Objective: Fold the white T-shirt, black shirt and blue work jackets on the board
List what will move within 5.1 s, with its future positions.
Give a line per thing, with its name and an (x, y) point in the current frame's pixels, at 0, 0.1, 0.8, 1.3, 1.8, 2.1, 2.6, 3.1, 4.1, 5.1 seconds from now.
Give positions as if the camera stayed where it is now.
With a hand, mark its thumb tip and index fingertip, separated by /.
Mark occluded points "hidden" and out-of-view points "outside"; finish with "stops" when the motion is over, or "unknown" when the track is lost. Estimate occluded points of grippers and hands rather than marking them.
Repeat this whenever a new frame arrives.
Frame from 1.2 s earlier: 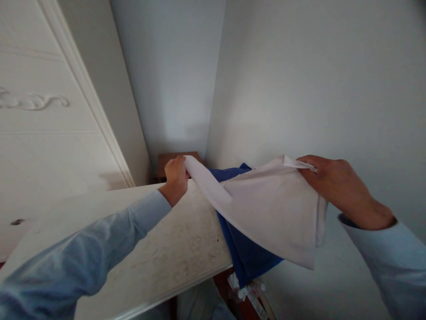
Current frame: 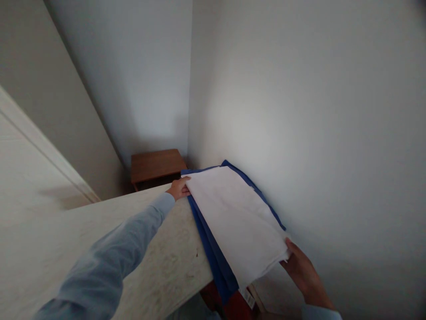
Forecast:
right hand: (285, 239)/(281, 236) (282, 243)/(277, 238) (261, 271)/(259, 262) (285, 238)/(283, 236) (288, 237)/(293, 236) (261, 208)/(261, 198) (217, 178)/(218, 171) (218, 173)/(218, 172) (221, 166)/(219, 168) (204, 185)/(201, 178)

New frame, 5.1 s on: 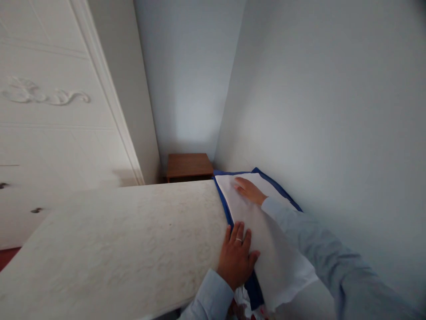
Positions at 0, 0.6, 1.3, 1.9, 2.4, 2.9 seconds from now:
white T-shirt: (263, 231) (260, 221) stops
left hand: (257, 253)/(251, 231) (261, 273)/(247, 239) (255, 267)/(247, 238) (252, 261)/(246, 238) (250, 289)/(253, 295) outside
right hand: (236, 187)/(233, 180) (244, 205)/(242, 195) (242, 204)/(243, 194) (278, 255)/(273, 233) (312, 288)/(298, 295) outside

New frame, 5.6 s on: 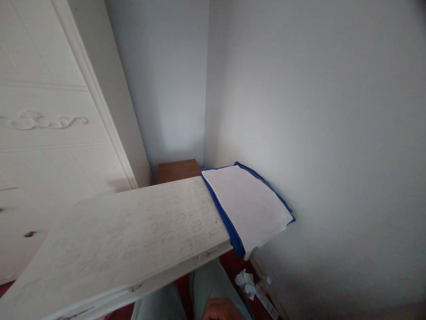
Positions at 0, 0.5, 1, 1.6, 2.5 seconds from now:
white T-shirt: (245, 204) (245, 204) (243, 201) (245, 197) (210, 214)
navy work jacket with reflective stripe: (229, 227) (229, 227) (232, 218) (231, 216) (242, 196)
bright blue work jacket: (237, 249) (237, 249) (243, 250) (246, 240) (261, 244)
right hand: outside (251, 252)/(247, 258) (292, 223)/(290, 227) (291, 214)/(287, 213) (250, 215)/(244, 218)

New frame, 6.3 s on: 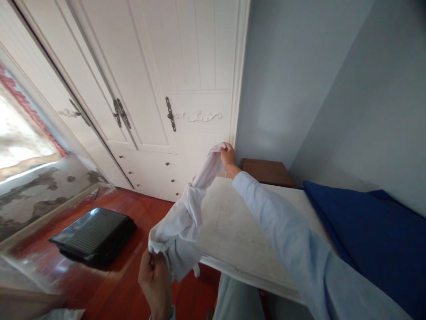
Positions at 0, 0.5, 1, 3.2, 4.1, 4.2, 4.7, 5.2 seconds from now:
white T-shirt: (184, 218) (197, 221) (195, 230) (200, 232) (196, 226) (196, 227) (194, 230) (196, 219)
left hand: (160, 249)/(163, 254) (181, 237)/(174, 235) (174, 245)/(173, 243) (171, 253)/(162, 239) (193, 242)/(196, 236) (192, 243)/(196, 233) (181, 256)/(176, 248) (198, 233)/(179, 222)
right hand: (221, 149)/(221, 146) (202, 203)/(206, 196) (202, 206)/(201, 204) (209, 186)/(210, 181) (214, 159)/(215, 158) (212, 157)/(213, 157) (211, 169)/(216, 166) (214, 169)/(220, 161)

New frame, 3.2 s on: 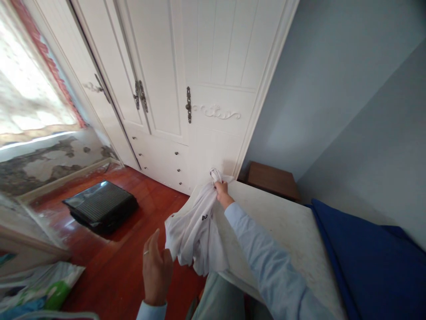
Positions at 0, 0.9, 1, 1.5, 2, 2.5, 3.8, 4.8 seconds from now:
white T-shirt: (198, 228) (197, 223) (196, 223) (193, 224) (196, 215) (197, 213) (201, 207) (201, 207)
left hand: (170, 244)/(163, 228) (192, 239)/(195, 232) (191, 239)/(196, 229) (178, 247)/(174, 238) (197, 229)/(180, 215) (201, 225)/(196, 212) (197, 224)/(181, 213) (208, 228)/(198, 214)
right hand: (214, 184)/(216, 179) (224, 159)/(225, 158) (223, 157)/(223, 157) (218, 167)/(223, 165) (221, 168)/(229, 161) (210, 172)/(210, 173) (219, 221)/(221, 202) (270, 311)/(260, 301)

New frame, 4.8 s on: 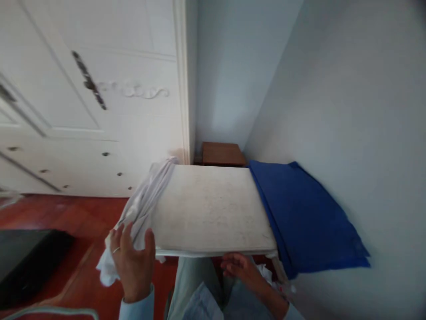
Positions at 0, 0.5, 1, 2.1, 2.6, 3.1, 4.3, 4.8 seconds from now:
navy work jacket with reflective stripe: (303, 215) (303, 215) (304, 205) (251, 227) (224, 232) (233, 230) (247, 262) (217, 187)
left hand: (152, 228)/(137, 218) (231, 237)/(227, 227) (234, 244)/(232, 233) unknown
right hand: (228, 264)/(223, 260) (298, 235)/(297, 220) (321, 217)/(315, 220) (322, 242)/(316, 234) (295, 231)/(306, 218) (287, 239)/(282, 233) (380, 311)/(340, 277) (379, 120)/(360, 121)

